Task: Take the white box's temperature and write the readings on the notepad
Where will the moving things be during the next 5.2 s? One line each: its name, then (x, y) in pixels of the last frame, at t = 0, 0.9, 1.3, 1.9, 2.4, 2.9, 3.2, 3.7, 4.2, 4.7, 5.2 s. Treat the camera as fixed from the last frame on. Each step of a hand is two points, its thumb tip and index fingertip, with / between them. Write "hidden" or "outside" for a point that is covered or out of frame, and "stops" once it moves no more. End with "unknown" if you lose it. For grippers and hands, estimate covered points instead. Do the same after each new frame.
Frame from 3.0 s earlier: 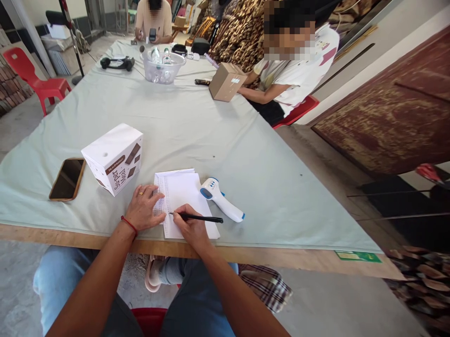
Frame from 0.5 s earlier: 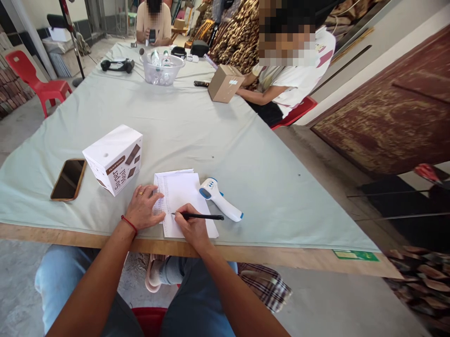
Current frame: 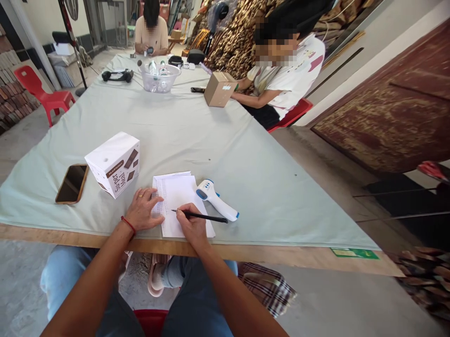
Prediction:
black pen: (202, 216) (199, 209) (200, 215) (196, 215) (216, 205) (223, 207) (184, 226) (157, 220) stops
white Super Meal box: (114, 164) (114, 164) (114, 164) (114, 164) (112, 162) (134, 175) stops
white and blue infrared thermometer: (215, 199) (215, 199) (215, 199) (215, 199) (208, 191) (210, 184) (165, 195) (152, 195) stops
left hand: (163, 220)/(163, 202) (169, 232)/(163, 200) (165, 220)/(163, 202) (132, 196)/(115, 193) (121, 183)/(101, 176) (128, 188)/(119, 180) (127, 187)/(121, 177) stops
right hand: (178, 211)/(179, 214) (176, 208)/(175, 209) (177, 212)/(176, 211) (176, 204)/(173, 204) (205, 197)/(212, 190) (203, 191)/(203, 190) (159, 205)/(163, 206) (146, 206)/(150, 204) stops

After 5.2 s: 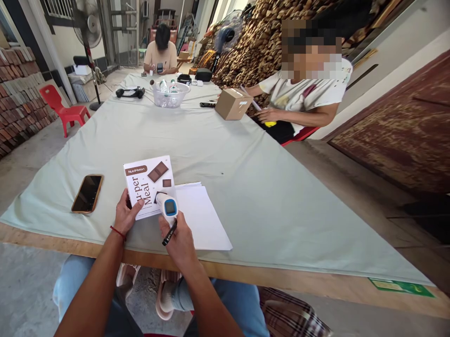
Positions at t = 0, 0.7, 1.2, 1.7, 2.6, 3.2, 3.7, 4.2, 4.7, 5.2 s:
black pen: (169, 233) (228, 256) (277, 282) (254, 226) (214, 227) stops
white Super Meal box: (150, 185) (149, 185) (143, 181) (130, 173) (133, 175) stops
white and blue infrared thermometer: (167, 208) (218, 207) (266, 220) (245, 210) (253, 220) stops
left hand: (144, 200)/(138, 190) (143, 199)/(133, 187) (138, 196)/(122, 182) (130, 195)/(108, 185) (176, 231)/(175, 214) (177, 231)/(177, 214) unknown
right hand: (162, 216)/(165, 216) (208, 221)/(206, 209) (252, 232)/(249, 214) (244, 218)/(250, 211) (190, 226)/(189, 227) stops

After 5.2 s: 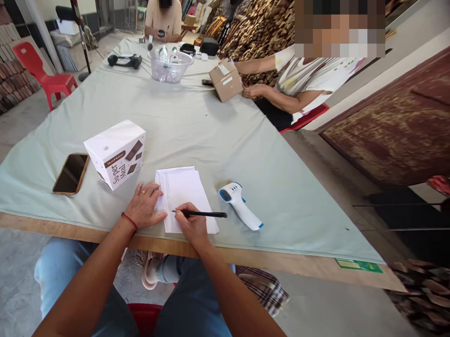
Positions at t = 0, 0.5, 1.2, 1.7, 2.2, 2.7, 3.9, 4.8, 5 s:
black pen: (201, 213) (200, 213) (200, 214) (200, 214) (201, 214) (215, 218) (230, 239) (226, 242) (222, 241)
right hand: (178, 211)/(177, 213) (178, 212)/(177, 213) (178, 212)/(177, 213) (178, 211)/(177, 213) (179, 211)/(178, 214) (187, 207)/(186, 209) (204, 213)/(200, 207) (201, 216)/(201, 209) (194, 217)/(199, 211)

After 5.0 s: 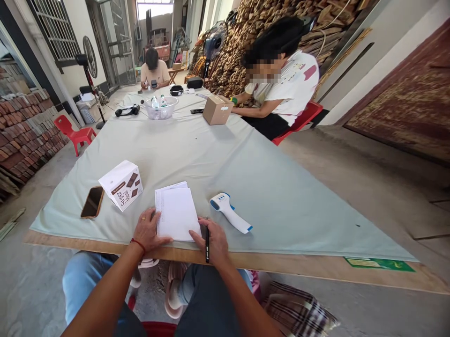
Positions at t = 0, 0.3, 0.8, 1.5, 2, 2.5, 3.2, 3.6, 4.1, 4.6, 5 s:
black pen: (207, 243) (203, 243) (204, 245) (207, 241) (188, 216) stops
white Super Meal box: (121, 184) (121, 184) (121, 184) (121, 184) (121, 184) (125, 191) (130, 201) stops
white and blue infrared thermometer: (229, 212) (229, 212) (229, 212) (229, 212) (229, 212) (223, 208) (132, 197) (133, 197) (133, 199) (134, 200) (151, 211)
left hand: (172, 240)/(161, 214) (172, 240)/(161, 214) (172, 240)/(161, 215) (171, 241)/(164, 215) (171, 241)/(164, 224) unknown
right hand: (193, 229)/(198, 223) (187, 233)/(196, 225) (189, 232)/(195, 224) (193, 231)/(200, 219) (192, 206)/(183, 203) (223, 216)/(232, 214) (134, 207)/(139, 217) (134, 205)/(137, 215) (133, 205)/(136, 216) (132, 206)/(135, 216) (152, 218)/(153, 226)

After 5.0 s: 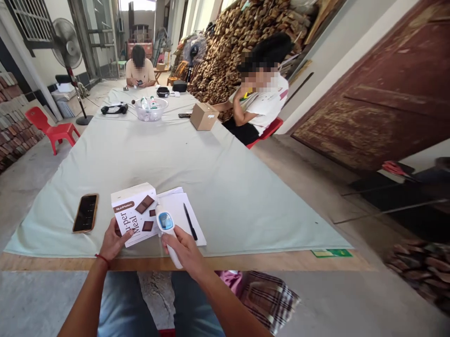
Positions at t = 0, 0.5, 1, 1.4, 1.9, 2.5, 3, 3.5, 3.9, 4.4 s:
black pen: (191, 222) (191, 222) (191, 222) (191, 222) (189, 224) (194, 238) (191, 237) stops
white Super Meal box: (135, 213) (123, 192) stops
white and blue infrared thermometer: (167, 227) (220, 232) (213, 214) (213, 208) (220, 220) stops
left hand: (134, 230)/(125, 219) (126, 209)/(110, 202) (155, 231)/(153, 224) (164, 232)/(161, 218) (165, 237)/(163, 221) (167, 238)/(165, 226) stops
right hand: (163, 233)/(164, 241) (210, 237)/(205, 242) (211, 222)/(214, 214) (206, 216)/(208, 212) (191, 222)/(184, 213) (176, 233)/(175, 231) (174, 234)/(174, 236) stops

